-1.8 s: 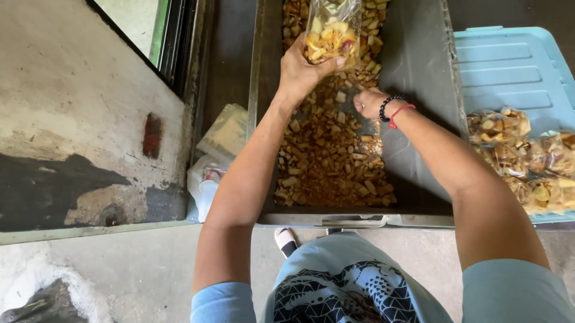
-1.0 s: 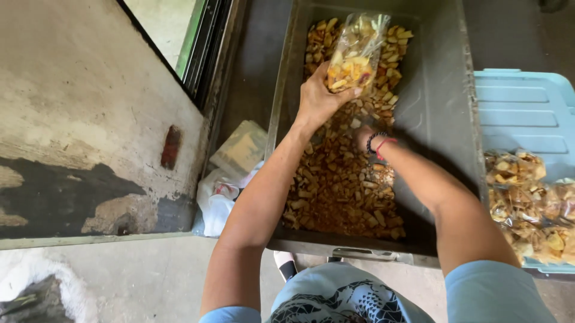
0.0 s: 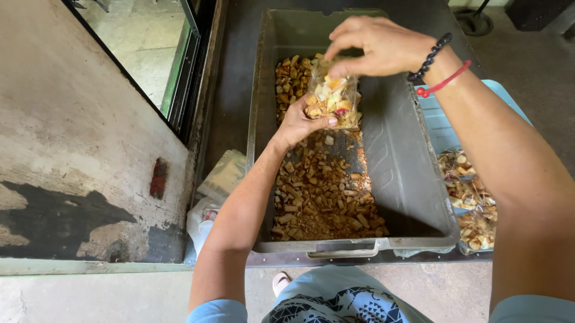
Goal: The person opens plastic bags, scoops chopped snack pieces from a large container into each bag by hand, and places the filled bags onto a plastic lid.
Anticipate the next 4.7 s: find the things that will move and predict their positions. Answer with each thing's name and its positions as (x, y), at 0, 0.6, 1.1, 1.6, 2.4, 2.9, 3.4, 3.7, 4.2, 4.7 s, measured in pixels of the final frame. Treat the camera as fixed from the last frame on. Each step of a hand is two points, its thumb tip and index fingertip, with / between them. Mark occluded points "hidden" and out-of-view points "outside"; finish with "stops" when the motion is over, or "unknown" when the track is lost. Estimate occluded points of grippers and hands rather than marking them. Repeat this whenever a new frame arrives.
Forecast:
clear plastic snack bag: (333, 94) (380, 84) (523, 130) (506, 157) (502, 154) (498, 151) stops
clear plastic snack bag: hidden hidden hidden hidden (312, 96) (325, 102) (333, 117) (321, 114) (321, 113) (326, 110)
left hand: (334, 122)/(326, 96) (324, 110)/(321, 81) (323, 121)/(315, 99) (319, 102)/(311, 85) (306, 116)/(308, 97) (303, 97)/(297, 91) (324, 117)/(326, 111) (319, 104)/(316, 103) (324, 108)/(323, 104) (310, 117)/(313, 113)
right hand: (340, 81)/(333, 62) (387, 62)/(387, 65) (536, 121)/(537, 121) (514, 152)/(515, 152) (324, 153)/(320, 144) (343, 102)/(334, 99) (350, 126)/(335, 111) (340, 101)/(349, 82) (335, 105)/(336, 109) (342, 107)/(342, 111)

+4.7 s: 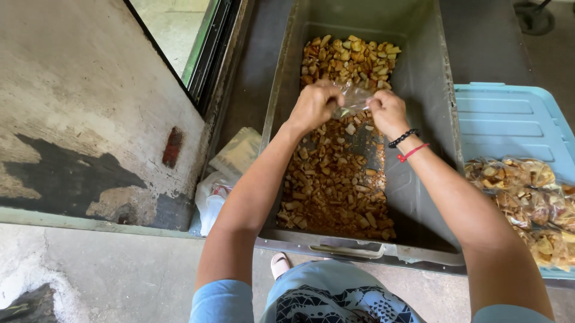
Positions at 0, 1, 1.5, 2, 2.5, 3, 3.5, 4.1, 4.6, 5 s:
clear plastic snack bag: (353, 100) (330, 91) (325, 100) (321, 112) (331, 99) (346, 119) (350, 141) (343, 125) (337, 118) (335, 116)
handful of snack pieces: hidden hidden hidden (287, 211) (347, 177) (369, 128) (368, 123) hidden hidden hidden
left hand: (336, 105)/(339, 100) (314, 104)/(324, 91) (317, 106)/(320, 99) (330, 112)/(310, 107) (334, 106)/(322, 99) (351, 129)/(347, 116) (356, 142)/(350, 139) (346, 121)/(340, 117) (343, 115)/(335, 101) (335, 113)/(335, 100)
right hand: (370, 99)/(369, 104) (290, 220)/(282, 206) (288, 227)/(276, 210) (290, 228)/(282, 210) (339, 186)/(328, 178) (360, 109)/(355, 114) (374, 98)/(368, 107) (370, 111)/(366, 106) (323, 215)/(317, 210) (358, 121)/(357, 112)

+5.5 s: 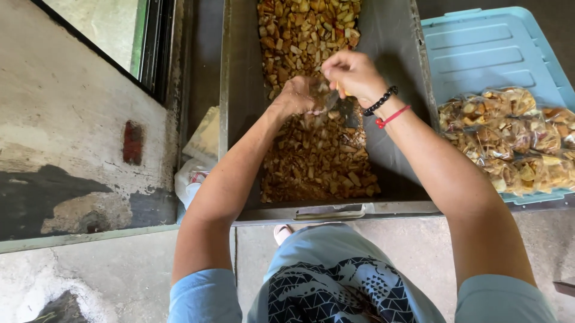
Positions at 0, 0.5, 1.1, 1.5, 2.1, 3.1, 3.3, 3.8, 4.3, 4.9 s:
clear plastic snack bag: (320, 99) (315, 103) (333, 72) (330, 58) (317, 39) (307, 37) (319, 47) (329, 65) (325, 53) (330, 54)
handful of snack pieces: hidden hidden hidden hidden hidden (333, 123) (363, 62) (342, 49) hidden hidden
left hand: (319, 106)/(318, 86) (306, 97)/(321, 77) (326, 93)/(311, 46) (337, 87)/(325, 48) (325, 69)/(287, 23) (316, 75)/(282, 29) (325, 85)/(296, 36) (331, 99)/(315, 46) (332, 87)/(318, 47) (332, 92)/(318, 46)
right hand: (326, 71)/(324, 70) (350, 85)/(328, 88) (351, 54)/(345, 57) (384, 32)/(378, 27) (336, 172)/(338, 160) (323, 134)/(323, 130) (350, 68)/(345, 64) (335, 48)/(327, 29) (341, 59)/(350, 49) (358, 70)/(370, 65)

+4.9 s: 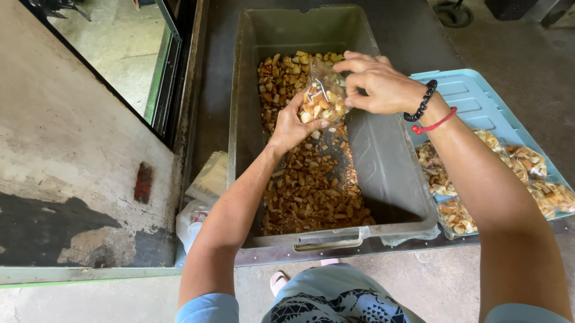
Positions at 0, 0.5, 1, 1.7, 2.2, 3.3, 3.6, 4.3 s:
clear plastic snack bag: (324, 94) (322, 103) (327, 109) (466, 88) (536, 135) hidden hidden hidden
clear plastic snack bag: hidden hidden hidden hidden hidden (211, 175) (211, 175) (173, 183)
left hand: (328, 125)/(314, 89) (331, 128)/(316, 93) (328, 126)/(322, 101) (311, 106)/(306, 82) (292, 102)/(291, 84) (218, 193)/(212, 187) (223, 192)/(210, 183) (167, 190)/(163, 183)
right hand: (348, 106)/(358, 102) (318, 107)/(326, 102) (337, 85)/(336, 85) (501, 67)/(500, 73) (510, 116)/(512, 116) (325, 171)/(313, 159) (335, 166)/(330, 158) (335, 165)/(328, 157)

